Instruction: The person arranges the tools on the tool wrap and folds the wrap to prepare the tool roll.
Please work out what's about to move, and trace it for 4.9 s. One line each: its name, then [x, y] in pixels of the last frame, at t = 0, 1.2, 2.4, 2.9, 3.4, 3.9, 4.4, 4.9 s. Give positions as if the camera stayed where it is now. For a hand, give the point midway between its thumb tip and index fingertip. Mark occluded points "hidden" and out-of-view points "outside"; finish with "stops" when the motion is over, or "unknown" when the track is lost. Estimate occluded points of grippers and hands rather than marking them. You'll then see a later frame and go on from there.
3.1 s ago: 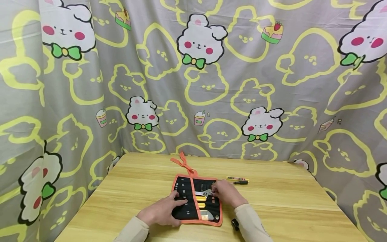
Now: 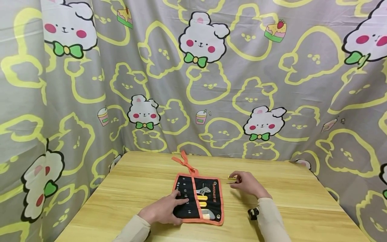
black-handled screwdriver: [232, 183] [240, 182] [235, 182] [233, 182] [228, 181] [223, 185] [218, 184] [215, 183]
right hand: [231, 183] [247, 186] [242, 187] [239, 185] [235, 185] [228, 186] [222, 186] [219, 186]

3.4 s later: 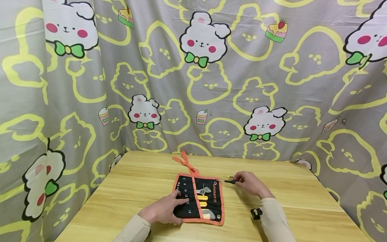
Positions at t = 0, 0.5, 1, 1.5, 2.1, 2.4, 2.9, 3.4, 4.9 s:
black-handled screwdriver: [229, 182] [224, 185] [218, 184] [215, 184] [211, 186] [210, 186] [208, 185] [208, 185] [204, 185]
right hand: [235, 185] [229, 186] [223, 186] [219, 186] [216, 188] [215, 187] [210, 188] [215, 188] [208, 187]

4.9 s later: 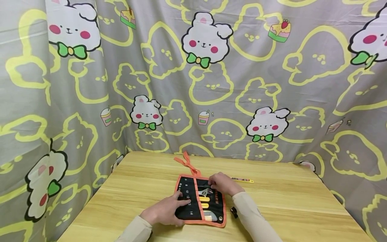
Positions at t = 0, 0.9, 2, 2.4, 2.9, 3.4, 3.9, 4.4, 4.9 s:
right hand: [210, 188] [203, 189] [204, 189] [202, 189] [202, 189] [210, 188] [224, 186] [238, 185] [248, 183]

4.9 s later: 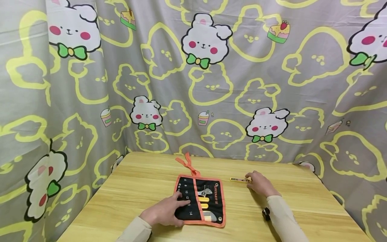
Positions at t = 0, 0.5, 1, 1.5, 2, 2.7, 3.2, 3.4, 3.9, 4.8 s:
yellow utility knife: [241, 179] [241, 180] [240, 181] [235, 179] [227, 178] [212, 180] [208, 181] [207, 180] stops
right hand: [247, 184] [248, 185] [248, 186] [243, 183] [235, 181] [222, 182] [217, 183] [216, 183] [214, 183] [211, 185]

